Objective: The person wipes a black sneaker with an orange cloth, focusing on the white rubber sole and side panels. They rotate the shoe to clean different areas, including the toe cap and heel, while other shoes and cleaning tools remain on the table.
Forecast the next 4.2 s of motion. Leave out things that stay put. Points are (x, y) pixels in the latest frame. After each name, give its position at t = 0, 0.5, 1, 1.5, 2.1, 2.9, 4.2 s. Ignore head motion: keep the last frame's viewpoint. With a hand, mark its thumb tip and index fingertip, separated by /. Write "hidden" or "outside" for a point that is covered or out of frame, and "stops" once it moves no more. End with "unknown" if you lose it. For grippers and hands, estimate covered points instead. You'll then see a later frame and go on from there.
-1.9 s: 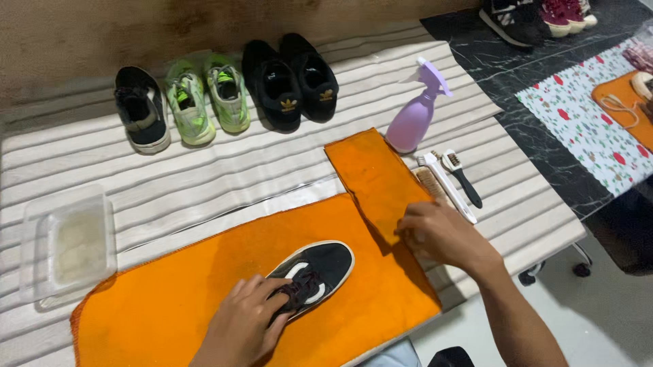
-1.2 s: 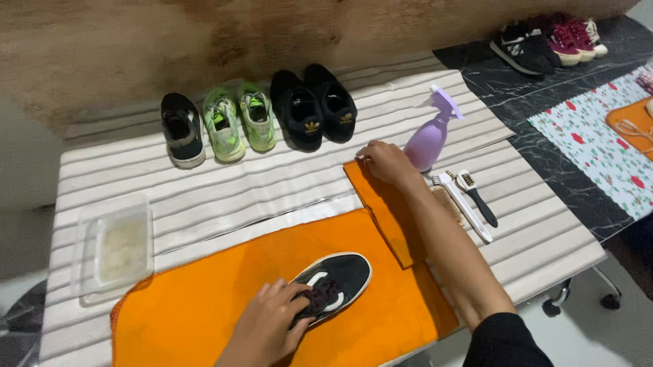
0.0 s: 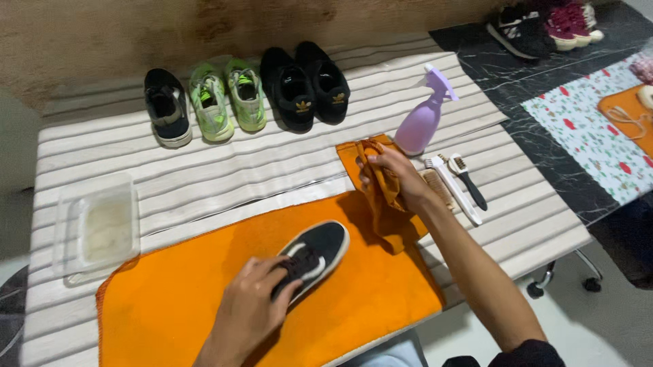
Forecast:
black sneaker with white stripe and sole: (304, 265) (268, 244) (265, 259) (266, 258) (265, 257) (263, 257) (263, 246)
small orange wiping cloth: (388, 199) (371, 204) (369, 206) (370, 202) (366, 199) (367, 201) (350, 210)
left hand: (296, 283)/(287, 275) (272, 265)/(259, 260) (251, 258)/(252, 263) (255, 258)/(254, 260) (255, 255)/(254, 261) (255, 255)/(256, 253) (253, 241)/(256, 246)
right hand: (368, 156)/(364, 167) (312, 184)/(302, 173) (316, 193)/(306, 192) (309, 198)/(299, 186) (304, 205)/(296, 190) (307, 207)/(297, 194) (275, 243)/(268, 233)

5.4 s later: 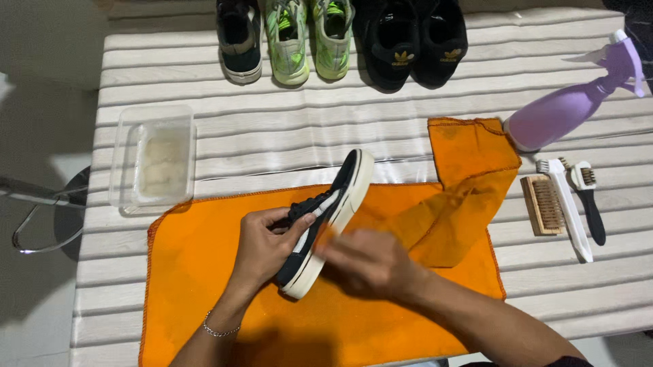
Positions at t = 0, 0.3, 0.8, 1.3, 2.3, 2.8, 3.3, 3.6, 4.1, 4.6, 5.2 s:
small orange wiping cloth: (434, 221) (433, 219) (433, 224) (435, 219) (448, 208) (437, 220) (434, 221) (437, 221) (443, 214) (451, 211) (437, 218)
right hand: (323, 265)/(318, 253) (318, 271)/(314, 255) (305, 300)/(297, 296) (321, 274)/(315, 257) (350, 236)/(339, 235) (327, 259)/(313, 257) (321, 278)/(309, 268) (325, 280)/(311, 273) (331, 257)/(315, 259) (360, 218)/(345, 213) (324, 292)/(316, 283)

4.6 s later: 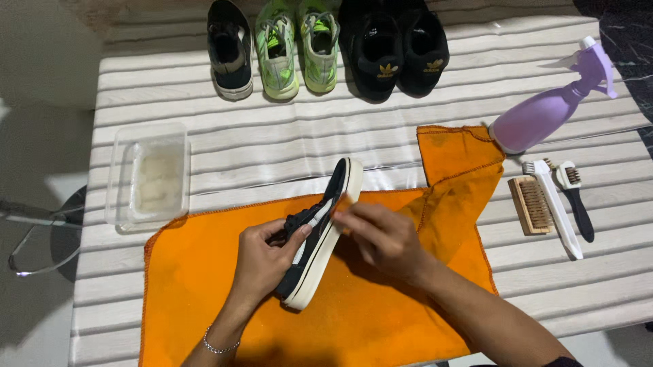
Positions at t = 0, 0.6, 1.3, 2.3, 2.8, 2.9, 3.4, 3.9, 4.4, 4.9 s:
small orange wiping cloth: (437, 214) (424, 222) (420, 227) (446, 207) (448, 205) (449, 202) (446, 204) stops
left hand: (305, 224)/(303, 244) (310, 227)/(303, 243) (309, 229)/(307, 240) (310, 227)/(307, 242) (311, 230)/(311, 233) (312, 230)/(312, 232) (311, 230)/(312, 233) (312, 231)/(312, 237) stops
right hand: (350, 225)/(335, 220) (318, 299)/(309, 291) (313, 302)/(298, 307) (364, 196)/(351, 190) (370, 200)/(353, 196) (373, 174)/(365, 161) (359, 211)/(346, 214) (343, 230)/(335, 227) (351, 207)/(342, 202) (363, 183)/(353, 173)

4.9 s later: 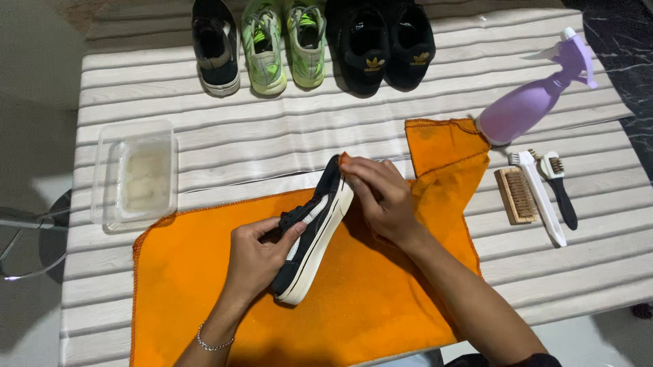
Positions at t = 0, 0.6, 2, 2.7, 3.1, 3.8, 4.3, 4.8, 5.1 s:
small orange wiping cloth: (433, 199) (437, 199) (437, 198) (431, 209) (399, 229) (392, 238) stops
right hand: (351, 176)/(341, 167) (364, 163)/(353, 154) (363, 166)/(352, 157) (348, 211)/(333, 203) (326, 283)/(302, 277) (299, 319)/(283, 316) (299, 315)/(279, 308) (300, 319)/(284, 314) (304, 321)/(289, 313)

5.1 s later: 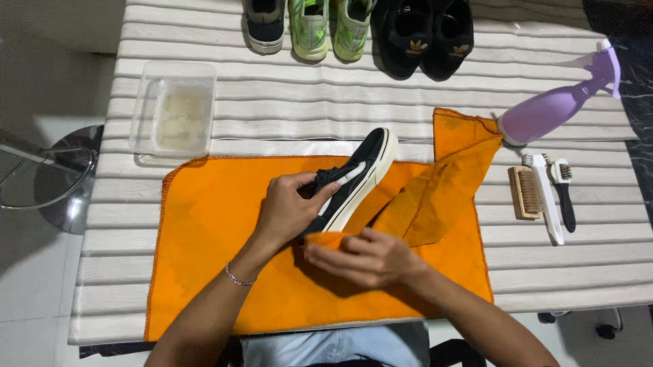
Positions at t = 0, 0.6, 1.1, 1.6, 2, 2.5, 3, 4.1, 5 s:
small orange wiping cloth: (420, 204) (427, 196) (441, 186) (462, 173) (465, 170) stops
left hand: (334, 182)/(326, 199) (335, 183)/(330, 192) (335, 180)/(330, 189) (335, 182)/(330, 190) (333, 186)/(329, 191) (332, 191)/(327, 199) (329, 196)/(325, 195) stops
right hand: (327, 268)/(312, 260) (343, 253)/(326, 249) (353, 211)/(348, 204) (388, 170)/(380, 165) (398, 151)/(387, 145) (403, 144)/(392, 137) (394, 159)/(385, 155) (399, 156)/(382, 155) (403, 153)/(388, 148)

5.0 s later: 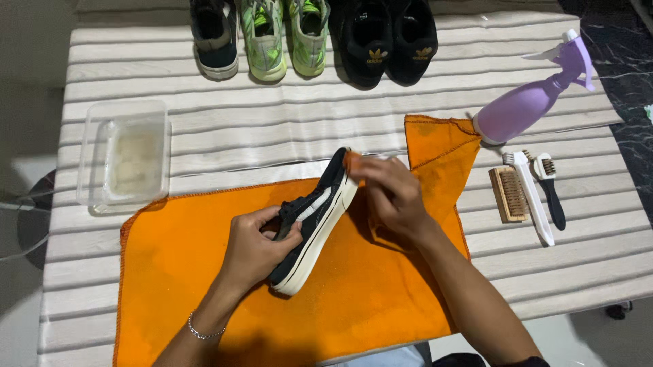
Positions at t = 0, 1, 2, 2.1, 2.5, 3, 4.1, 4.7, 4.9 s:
small orange wiping cloth: (433, 186) (410, 203) (411, 206) (410, 204) (435, 188) (432, 187) (435, 185) (410, 204) (410, 203)
left hand: (298, 227)/(295, 227) (298, 223)/(294, 222) (298, 225)/(294, 227) (299, 225)/(294, 227) (296, 225)/(293, 227) (298, 225)/(296, 222) (298, 224)/(297, 222) (289, 213)/(292, 231) (287, 210)/(292, 235)
right hand: (369, 174)/(351, 172) (318, 256)/(311, 251) (314, 273)/(299, 263) (313, 267)/(301, 260) (362, 182)/(345, 180) (368, 159)/(352, 156) (365, 180)/(346, 178) (319, 245)/(299, 240) (317, 250)/(302, 245)

